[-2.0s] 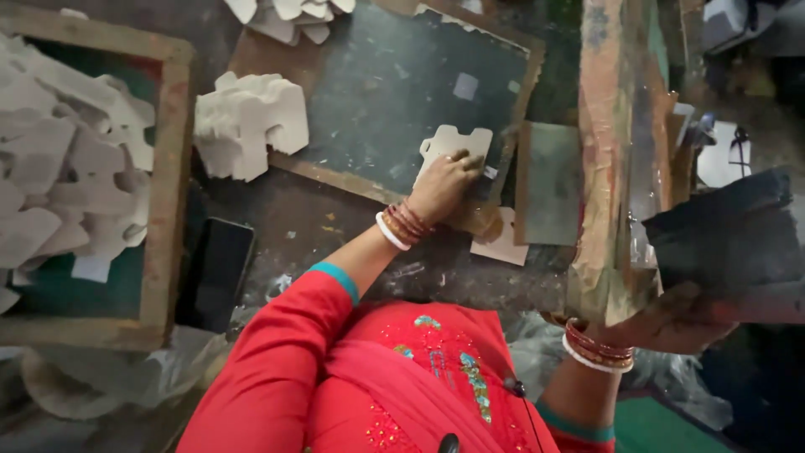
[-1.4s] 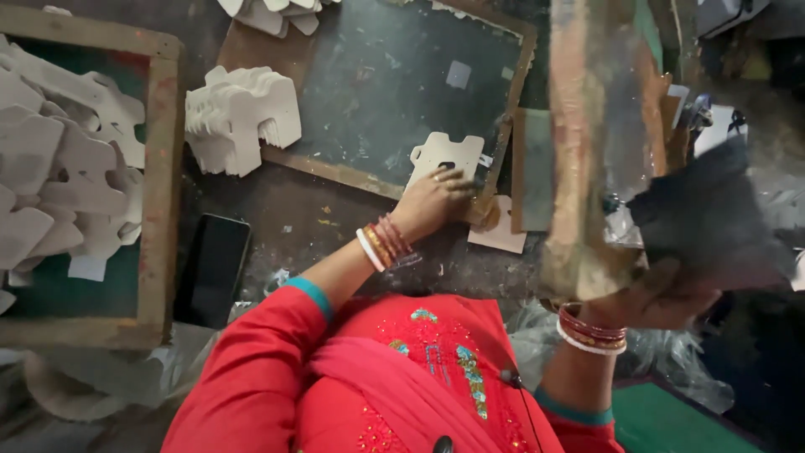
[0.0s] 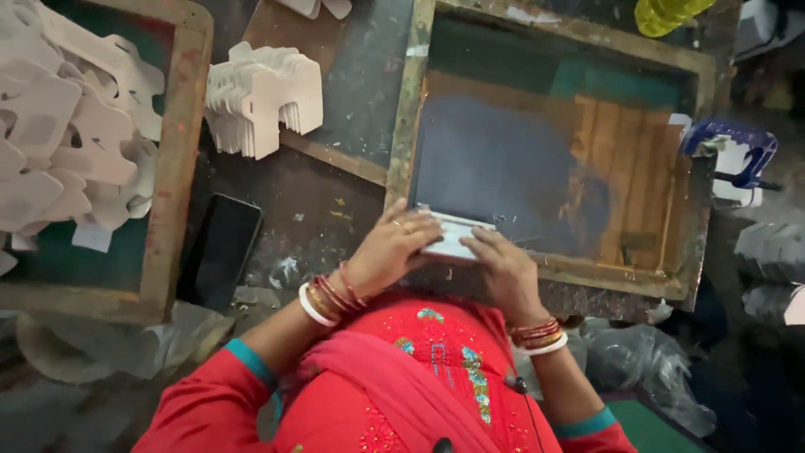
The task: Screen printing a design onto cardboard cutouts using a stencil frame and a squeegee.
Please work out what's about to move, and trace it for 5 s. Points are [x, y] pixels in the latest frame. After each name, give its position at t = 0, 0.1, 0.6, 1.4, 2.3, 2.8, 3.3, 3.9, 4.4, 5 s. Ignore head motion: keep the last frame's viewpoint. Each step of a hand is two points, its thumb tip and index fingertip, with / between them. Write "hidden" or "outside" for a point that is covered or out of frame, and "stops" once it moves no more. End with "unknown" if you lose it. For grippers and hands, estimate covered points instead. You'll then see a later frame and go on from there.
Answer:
wooden screen printing frame: [553, 145] [553, 145] [596, 141] [635, 125] [646, 150] [656, 170] [654, 175] [552, 151] [544, 135] [544, 135]
flat squeegee: [453, 234] [479, 216] [627, 247] [706, 250] [735, 240] [743, 256] [753, 251] [535, 210] [467, 139] [450, 213]
stack of white cardboard cutouts: [263, 97] [263, 97] [263, 97] [256, 96] [325, 108] stops
white cardboard cutout: hidden hidden hidden hidden [458, 131] [465, 142] [467, 154] hidden hidden hidden
left hand: [424, 252]/[439, 227] [421, 245]/[417, 205] [437, 185]/[445, 161] [290, 86]/[271, 56] [473, 174]/[483, 156] [484, 197]/[489, 175] [481, 192]/[488, 185] [402, 247]/[374, 228] [454, 148]/[441, 129] [423, 220]/[428, 212]
right hand: [483, 256]/[471, 235] [502, 248]/[500, 228] [620, 275]/[632, 266] [702, 285]/[753, 300] [714, 284]/[773, 299] [725, 306]/[787, 328] [726, 297]/[774, 303] [553, 236]/[551, 216] [498, 167]/[488, 147] [479, 236]/[460, 216]

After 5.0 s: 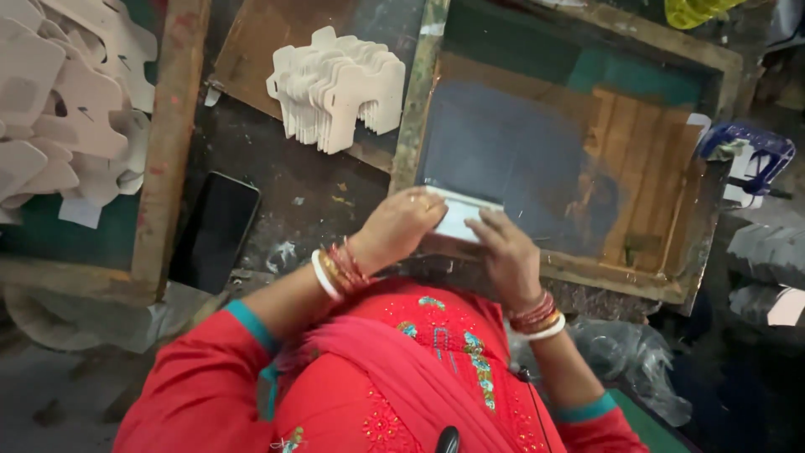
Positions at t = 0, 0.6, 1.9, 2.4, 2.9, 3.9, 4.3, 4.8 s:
wooden screen printing frame: [563, 145] [571, 144] [657, 149] [663, 165] [672, 179] [599, 158] [563, 141] [563, 141]
flat squeegee: [460, 215] [533, 207] [757, 269] [760, 270] [763, 281] [540, 230] [470, 148] [464, 200]
left hand: [433, 221]/[439, 213] [420, 190]/[412, 151] [416, 172]/[422, 161] [429, 187]/[443, 164] [462, 196]/[480, 176] [424, 218]/[442, 225] [454, 159]/[435, 139] [435, 209]/[443, 201]
right hand: [489, 240]/[471, 219] [549, 248]/[560, 239] [714, 302]/[762, 313] [724, 310]/[768, 314] [736, 320]/[772, 323] [560, 264]/[563, 249] [499, 173]/[488, 151] [485, 231]/[470, 207]

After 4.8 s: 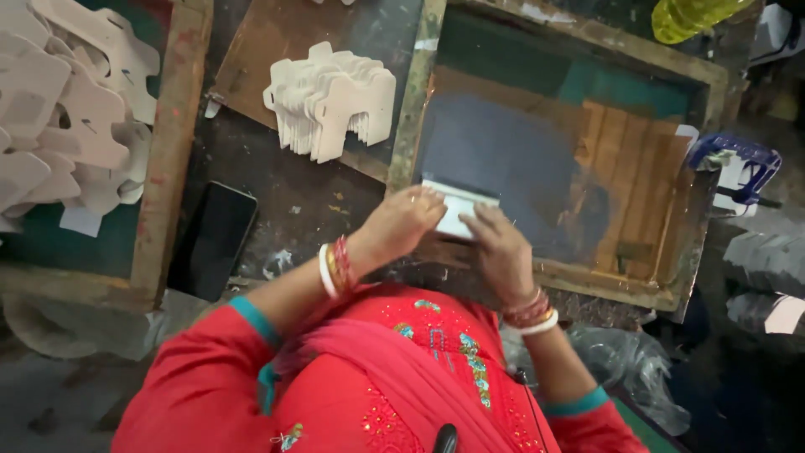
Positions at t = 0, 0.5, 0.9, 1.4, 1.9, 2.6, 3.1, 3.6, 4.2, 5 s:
wooden screen printing frame: [556, 151] [552, 165] [616, 155] [649, 154] [640, 148] [646, 179] [551, 163] [547, 157] [547, 157] [566, 154]
flat squeegee: [459, 209] [509, 224] [668, 251] [736, 276] [723, 260] [735, 279] [495, 231] [456, 214] [461, 198] [558, 260]
white cardboard cutout: hidden hidden hidden [360, 118] [412, 174] [464, 168] hidden hidden hidden [431, 193]
left hand: [431, 218]/[439, 210] [392, 210]/[380, 192] [450, 162]/[446, 149] [391, 117]/[379, 97] [424, 199]/[433, 188] [468, 208]/[489, 197] [403, 242]/[388, 235] [441, 212]/[427, 173] [433, 203]/[442, 201] [396, 211]/[409, 177]
right hand: [480, 239]/[465, 216] [520, 256]/[525, 240] [640, 290]/[660, 283] [695, 316]/[728, 316] [691, 308]/[701, 309] [697, 315]/[727, 313] [528, 262]/[532, 246] [480, 228]/[475, 211] [489, 225]/[471, 203] [559, 276]/[571, 267]

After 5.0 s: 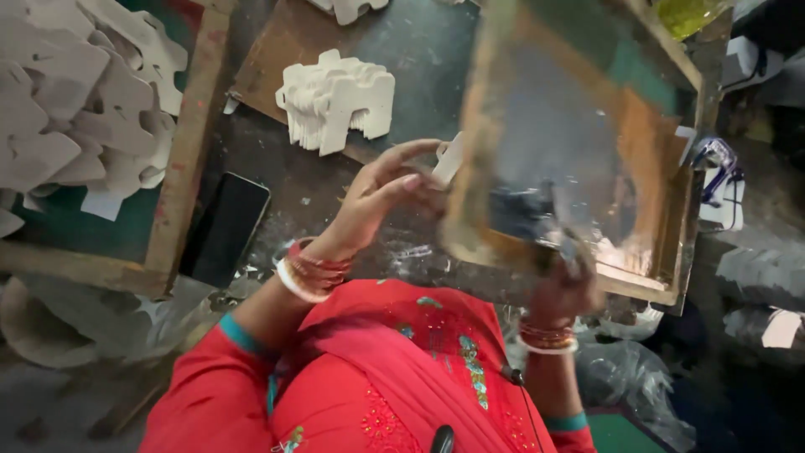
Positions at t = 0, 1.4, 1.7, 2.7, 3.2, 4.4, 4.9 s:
wooden screen printing frame: [572, 138] [656, 151] [655, 159] [552, 140] [552, 140] [631, 144] [638, 155]
flat squeegee: [563, 239] [741, 251] [741, 258] [476, 142] [457, 203] [721, 240] [728, 260]
white cardboard cutout: hidden [474, 139] [474, 153] hidden hidden [463, 127] hidden
left hand: [416, 174]/[428, 146] [478, 181]/[493, 169] [475, 194]/[494, 184] [469, 144]/[457, 125] [433, 213]/[442, 200] [442, 105]/[433, 97] [388, 146]/[388, 134]
right hand: [565, 253]/[576, 246] [705, 285]/[733, 288] [709, 293]/[743, 301] [500, 168]/[487, 144] [478, 228]/[465, 209] [677, 274]/[706, 272] [690, 297]/[720, 296]

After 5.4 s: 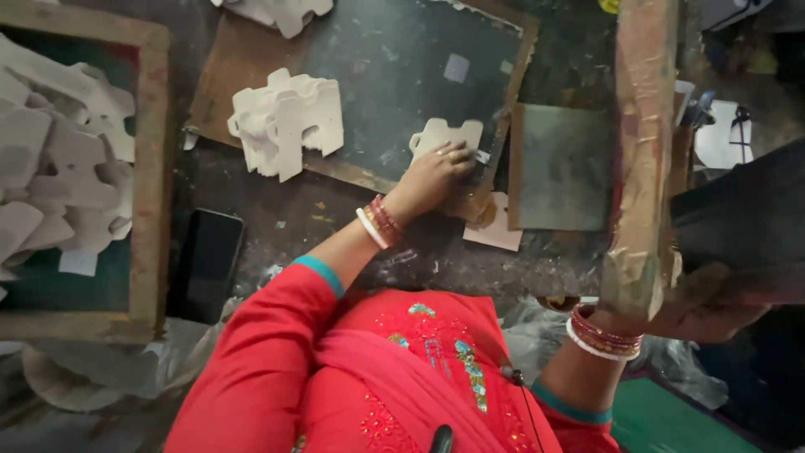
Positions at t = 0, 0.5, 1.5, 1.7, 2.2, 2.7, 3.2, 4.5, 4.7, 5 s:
wooden screen printing frame: [648, 151] [622, 135] [525, 138] [521, 133] [521, 133] [517, 138] [593, 123] [609, 139] [616, 141] [619, 143]
flat squeegee: [742, 226] [725, 209] [473, 218] [437, 183] [443, 176] [487, 199] [661, 208] [707, 214] [715, 226] [715, 222]
left hand: [453, 179]/[472, 164] [457, 200]/[477, 191] [379, 256]/[354, 231] [411, 193]/[402, 155] [413, 180]/[414, 179] [377, 210]/[359, 178] [424, 139]/[418, 121] [449, 167]/[471, 154] [448, 182]/[473, 171] [456, 169]/[475, 158]
right hand: [724, 275]/[758, 273] [685, 259]/[712, 248] [512, 236]/[495, 216] [471, 197]/[466, 182] [471, 196]/[450, 176] [495, 230]/[499, 217] [646, 254]/[672, 235] [671, 256]/[704, 250] [674, 263]/[707, 259] [677, 266]/[713, 263]

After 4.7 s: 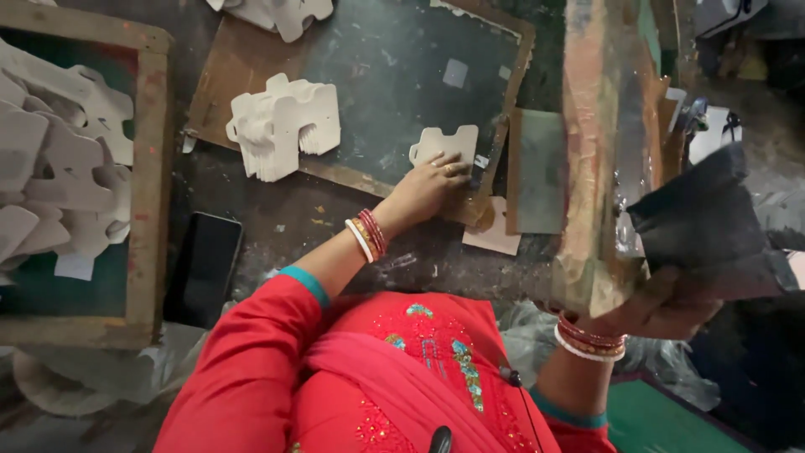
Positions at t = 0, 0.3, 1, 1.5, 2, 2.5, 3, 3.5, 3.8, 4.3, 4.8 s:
wooden screen printing frame: [610, 145] [613, 146] [582, 137] [522, 143] [512, 135] [512, 135] [518, 144] [585, 119] [592, 110] [582, 112] [607, 140]
flat squeegee: [711, 226] [711, 222] [614, 209] [488, 209] [448, 132] [430, 232] [492, 217] [663, 207] [671, 222] [671, 197] [697, 217]
white cardboard cutout: [444, 148] [448, 135] [444, 166] hidden hidden hidden hidden [442, 170] hidden hidden hidden
white cardboard cutout: hidden hidden hidden hidden hidden hidden hidden hidden [300, 138] [382, 162] [438, 155]
left hand: [446, 190]/[470, 179] [453, 177]/[471, 165] [447, 244]/[459, 235] [383, 262]/[354, 238] [427, 140]/[425, 135] [409, 249]/[417, 227] [364, 202]/[366, 181] [429, 148]/[419, 136] [341, 136]/[316, 112] [400, 191]/[405, 176] [446, 191]/[459, 184]
right hand: [672, 264]/[705, 260] [676, 267]/[711, 263] [613, 251]/[620, 247] [510, 227]/[504, 210] [470, 150]/[458, 131] [457, 250]/[439, 232] [509, 243]/[515, 231] [648, 261]/[658, 264] [656, 269]/[665, 272] [646, 245]/[655, 255] [674, 258]/[700, 251]

